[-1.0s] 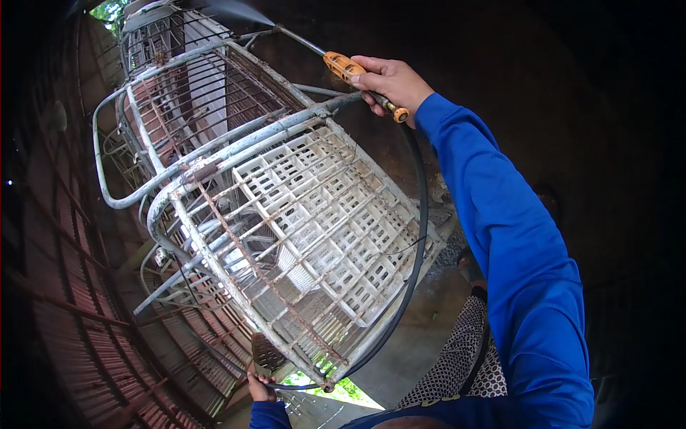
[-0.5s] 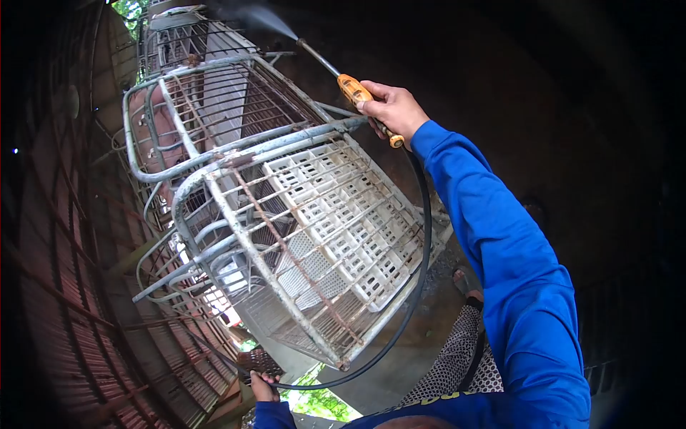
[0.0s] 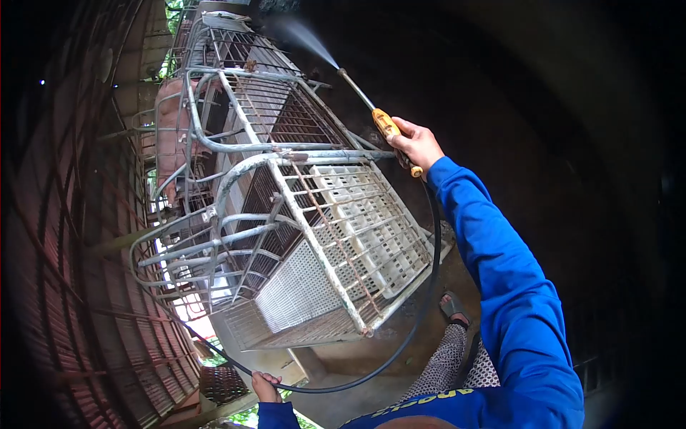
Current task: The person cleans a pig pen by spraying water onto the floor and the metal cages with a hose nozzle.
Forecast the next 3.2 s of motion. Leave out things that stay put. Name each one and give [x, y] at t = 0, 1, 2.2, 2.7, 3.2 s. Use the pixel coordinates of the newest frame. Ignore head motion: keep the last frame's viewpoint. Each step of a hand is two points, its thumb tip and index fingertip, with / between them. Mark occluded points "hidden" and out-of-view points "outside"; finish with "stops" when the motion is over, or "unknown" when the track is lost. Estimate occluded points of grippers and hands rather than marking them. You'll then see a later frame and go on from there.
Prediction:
orange-handled spray nozzle: [383, 121] [526, 271] [463, 412] outside outside
black hose: [359, 382] [388, 406] outside [282, 428] [240, 406]
left hand: [253, 372]/[263, 375] [261, 370]/[269, 374] [251, 409]/[258, 411] [240, 426]/[243, 426] [214, 406]/[215, 405]
right hand: [391, 140]/[395, 122] [533, 282]/[530, 271] [465, 424]/[471, 415] outside outside

